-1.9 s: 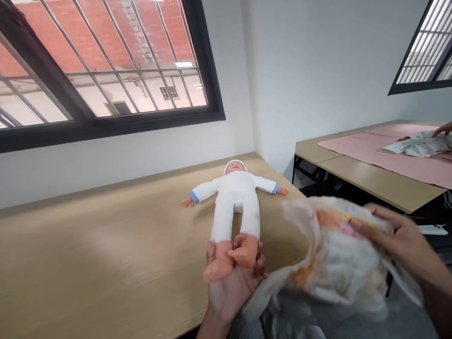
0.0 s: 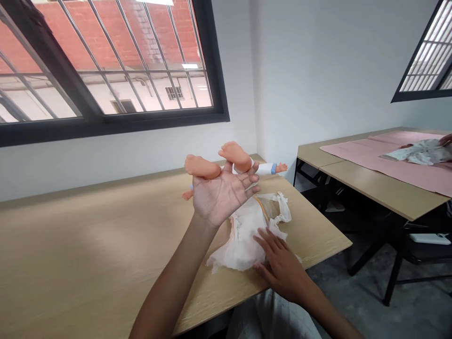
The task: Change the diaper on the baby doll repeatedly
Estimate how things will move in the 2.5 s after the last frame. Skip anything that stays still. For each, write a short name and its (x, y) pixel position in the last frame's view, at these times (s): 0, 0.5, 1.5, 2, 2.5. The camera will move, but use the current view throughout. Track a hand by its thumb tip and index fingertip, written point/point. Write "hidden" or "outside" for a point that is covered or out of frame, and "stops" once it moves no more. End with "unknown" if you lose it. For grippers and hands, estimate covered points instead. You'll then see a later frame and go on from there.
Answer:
baby doll in white outfit: (233, 179) (232, 179) (229, 174) (228, 174) (222, 175)
left hand: (211, 154)/(240, 151) (205, 153)/(234, 149) (184, 148)/(209, 138) (201, 152)/(225, 145) (207, 154)/(227, 150)
right hand: (256, 267)/(255, 239) (276, 262)/(269, 252) (238, 207)/(237, 199) unknown

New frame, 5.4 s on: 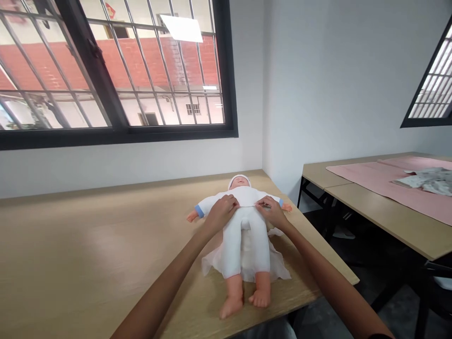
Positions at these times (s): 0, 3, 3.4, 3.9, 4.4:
right hand: (258, 205)/(257, 207) (258, 206)/(262, 206) (250, 212)/(248, 209) (251, 208)/(250, 209) (249, 211)/(248, 210)

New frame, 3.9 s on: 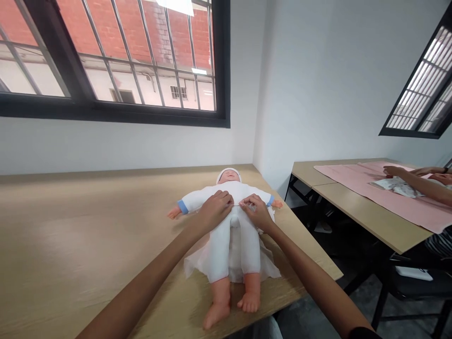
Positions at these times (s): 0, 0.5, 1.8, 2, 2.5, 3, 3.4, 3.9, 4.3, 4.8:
left hand: (232, 204)/(232, 207) (233, 205)/(233, 209) (230, 207)/(232, 208) (232, 208)/(232, 209) (232, 209)/(232, 208) (232, 216)/(221, 215) (230, 220)/(220, 218) (226, 203)/(223, 205) (224, 204)/(223, 206) (221, 206)/(217, 206)
right hand: (241, 204)/(240, 206) (239, 207)/(238, 206) (245, 207)/(241, 201) (245, 207)/(240, 201) (256, 197)/(253, 196) (255, 198)/(254, 200) (255, 198)/(253, 200) (253, 200)/(249, 198) (247, 203)/(246, 202) (249, 200)/(248, 201)

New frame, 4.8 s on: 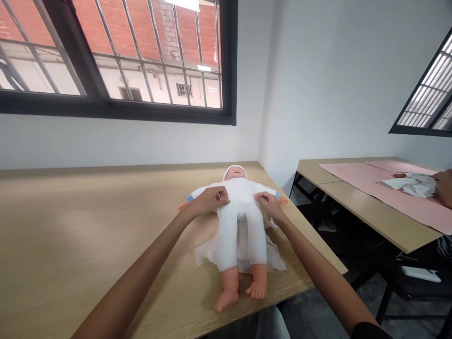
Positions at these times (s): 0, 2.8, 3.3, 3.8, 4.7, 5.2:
white diaper with orange print: (243, 242) hidden (248, 201) (241, 202) (239, 205) (239, 206)
left hand: (229, 202)/(225, 202) (219, 239)/(234, 225) (232, 201)/(234, 201) (214, 192)/(221, 198) (222, 198)/(222, 197) unknown

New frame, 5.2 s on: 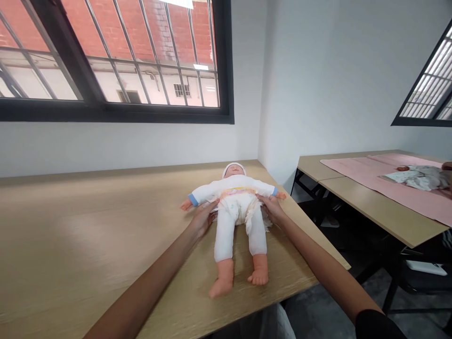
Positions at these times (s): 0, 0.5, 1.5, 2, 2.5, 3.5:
right hand: (256, 194)/(255, 191) (267, 186)/(266, 181) (252, 198)/(253, 188) (252, 196)/(254, 188) unknown

